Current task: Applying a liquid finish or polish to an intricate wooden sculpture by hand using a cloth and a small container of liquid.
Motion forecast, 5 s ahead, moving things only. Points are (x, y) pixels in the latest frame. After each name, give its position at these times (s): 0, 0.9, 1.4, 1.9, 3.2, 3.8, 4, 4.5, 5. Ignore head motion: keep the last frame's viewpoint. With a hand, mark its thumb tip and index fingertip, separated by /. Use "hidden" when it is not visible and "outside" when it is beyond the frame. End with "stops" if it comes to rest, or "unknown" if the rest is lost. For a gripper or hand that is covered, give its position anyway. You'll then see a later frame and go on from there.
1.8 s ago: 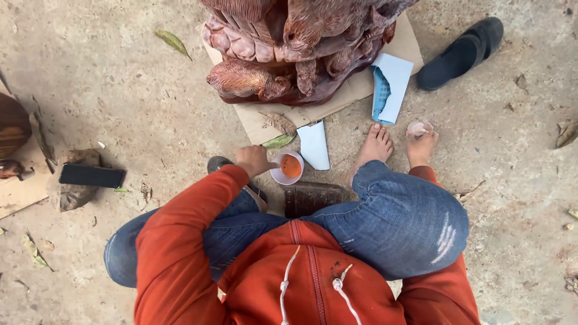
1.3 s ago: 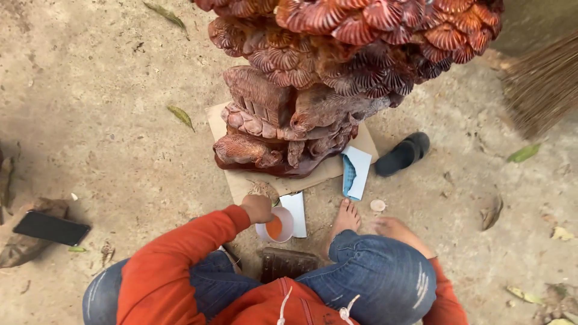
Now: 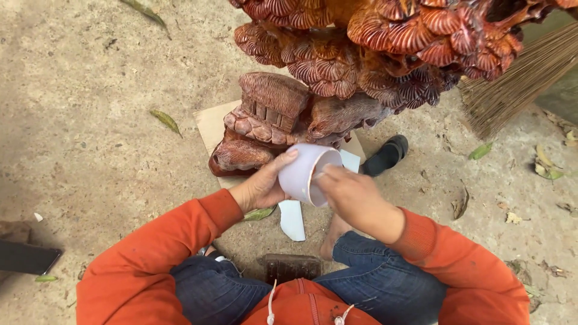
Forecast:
pale lilac plastic cup with orange powder: (310, 174) (310, 173) (309, 179) (309, 184) (309, 186) (305, 171) (308, 174) (311, 181) (312, 182)
left hand: (295, 150)/(314, 156) (296, 148)/(313, 161) (297, 152)/(313, 165) (299, 159)/(311, 172) (301, 161)/(312, 174) (290, 145)/(306, 160) (296, 152)/(313, 165) (304, 158)/(316, 171) (306, 160)/(317, 173)
right hand: (323, 188)/(321, 185) (366, 77)/(375, 85) (358, 99)/(364, 93) (367, 106)/(371, 85) (367, 119)/(366, 78) (341, 168)/(343, 172) (321, 191)/(318, 190) stops

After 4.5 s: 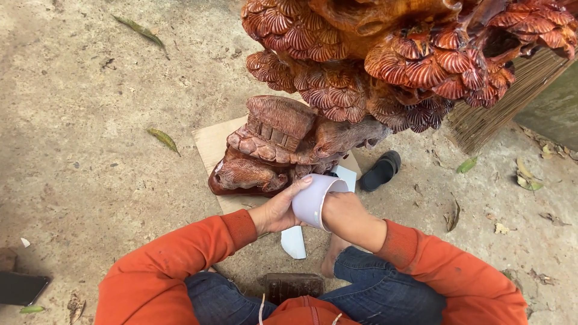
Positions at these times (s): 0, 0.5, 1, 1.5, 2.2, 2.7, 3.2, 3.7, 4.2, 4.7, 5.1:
pale lilac plastic cup with orange powder: (316, 200) (317, 202) (317, 202) (318, 201) (318, 204) (319, 201) (279, 192) (264, 199) (287, 191) (288, 197) (292, 201)
small glue bottle with thin nozzle: (366, 218) (366, 218) (366, 218) (366, 218) (366, 218) (366, 218) (366, 218) (370, 216) (398, 184) (363, 162) (364, 153)
left hand: (310, 179)/(320, 191) (313, 180)/(321, 192) (313, 179)/(323, 192) (311, 175)/(321, 189) (310, 178)/(321, 191) (310, 176)/(319, 190) (256, 164)/(275, 169) (237, 168)/(258, 172) (264, 169)/(284, 174) (263, 174)/(288, 180) (268, 175)/(294, 185)
right hand: (323, 207)/(320, 207) (324, 207)/(322, 209) (326, 208)/(326, 210) (373, 120)/(378, 124) (378, 106)/(378, 101) (376, 177)/(375, 174) (371, 240)/(382, 231) (356, 212)/(369, 212) (377, 189)/(393, 174) (353, 158)/(337, 159) (362, 141)/(339, 148)

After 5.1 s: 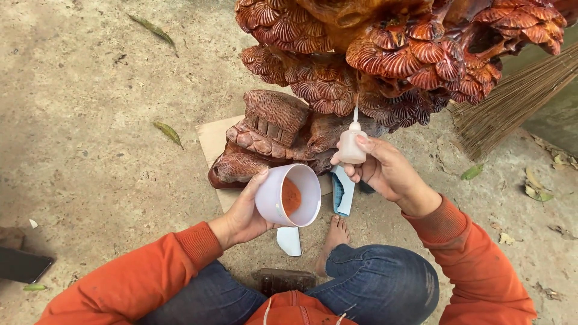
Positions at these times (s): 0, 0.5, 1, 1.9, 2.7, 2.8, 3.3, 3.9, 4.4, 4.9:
pale lilac plastic cup with orange powder: (288, 195) (288, 196) (289, 195) (288, 194) (300, 201) (301, 202) (375, 189) (384, 239) stops
small glue bottle with thin nozzle: (353, 144) (352, 143) (350, 143) (348, 154) (309, 208) (305, 209) (377, 194) (383, 238) stops
small folded piece of blue-grey sandpaper: hidden hidden hidden hidden hidden hidden (276, 201) (270, 202) (297, 127) (339, 72)
left hand: (265, 167)/(291, 179) (265, 168)/(291, 180) (266, 167)/(291, 180) (265, 166)/(291, 178) (274, 169)/(303, 186) (273, 176)/(299, 189) (279, 201)/(282, 186) (278, 196)/(274, 191) (298, 126)/(293, 133) (306, 80)/(328, 74)
right hand: (358, 137)/(336, 145) (360, 136)/(335, 143) (357, 137)/(332, 144) (351, 149)/(331, 153) (299, 223)/(299, 194) (302, 218)/(302, 182) (382, 204)/(378, 176) (393, 233)/(402, 221) (405, 228)/(418, 218) (463, 83)/(450, 84)

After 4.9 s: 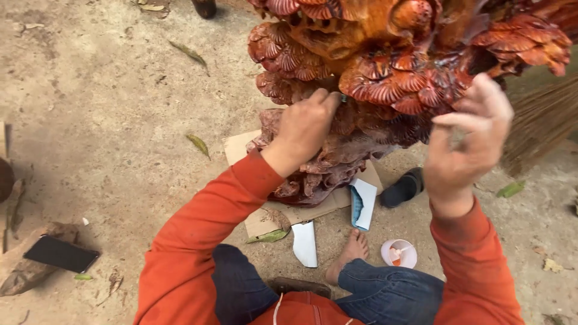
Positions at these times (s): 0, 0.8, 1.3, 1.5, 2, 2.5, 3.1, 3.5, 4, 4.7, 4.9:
small folded piece of blue-grey sandpaper: (343, 97) (339, 107) (336, 113) (335, 116) (325, 105) (321, 104) (315, 103) (329, 107) (312, 108) (288, 110) (306, 93)
left hand: (313, 105)/(334, 99) (337, 113)/(330, 107) (318, 105)/(322, 127) (325, 118)/(329, 112) (292, 114)/(320, 96) (301, 102)/(322, 87) (283, 118)/(310, 101) (292, 116)/(325, 101) (319, 108)/(321, 112) (278, 118)/(284, 107) (284, 108)/(300, 96)
right hand: (456, 112)/(440, 115) (445, 52)/(437, 47) (443, 56)/(429, 55) (446, 58)/(430, 56) (446, 63)/(428, 58) (442, 64)/(425, 58) (446, 66)/(427, 60) stops

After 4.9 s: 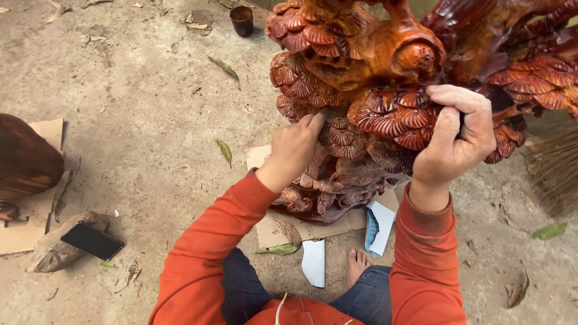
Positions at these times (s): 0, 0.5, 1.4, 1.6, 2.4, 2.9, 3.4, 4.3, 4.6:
small folded piece of blue-grey sandpaper: (325, 114) (318, 124) (316, 134) (287, 137) (316, 128) (332, 121) (341, 132) (341, 126) (336, 153)
left hand: (303, 126)/(319, 116) (304, 143)/(325, 119) (294, 152)/(311, 127) (283, 148)/(285, 134) (308, 139)/(314, 116) (330, 128)/(330, 129) (334, 142)/(332, 141) (337, 133)/(333, 134) (328, 161)/(324, 161)
right hand: (453, 105)/(435, 99) (455, 105)/(438, 99) (454, 107)/(439, 100) (453, 110)/(438, 105) (444, 109)/(423, 110) (446, 108)/(422, 110) (449, 105)/(424, 107) (446, 109)/(420, 110) (446, 109)/(420, 110)

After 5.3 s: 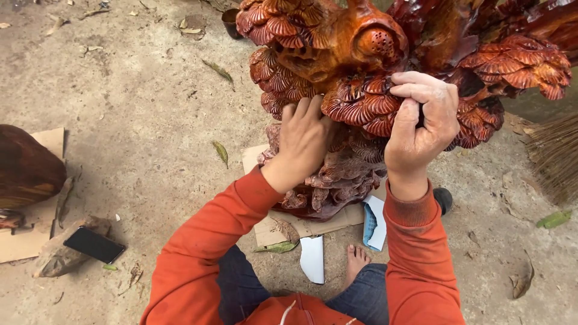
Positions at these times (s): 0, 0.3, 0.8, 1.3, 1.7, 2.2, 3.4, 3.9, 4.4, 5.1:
small folded piece of blue-grey sandpaper: hidden hidden hidden hidden hidden hidden (342, 188) (372, 182) (367, 145) (356, 140)
left hand: (332, 129)/(326, 128) (338, 139)/(343, 132) (363, 161)/(353, 122) (362, 159)/(353, 121) (362, 168)/(354, 121) (343, 154)/(352, 123) (341, 197)/(351, 166) (356, 176)/(356, 183) (318, 116)/(313, 118) (311, 130)/(310, 131)
right hand: (411, 93)/(391, 96) (415, 94)/(391, 92) (414, 93)/(395, 88) (413, 94)/(393, 91) (414, 97)/(393, 90) (414, 97)/(394, 94) (371, 202)/(378, 179) (379, 188)/(378, 183) (381, 161)/(372, 148) (376, 149)/(359, 137)

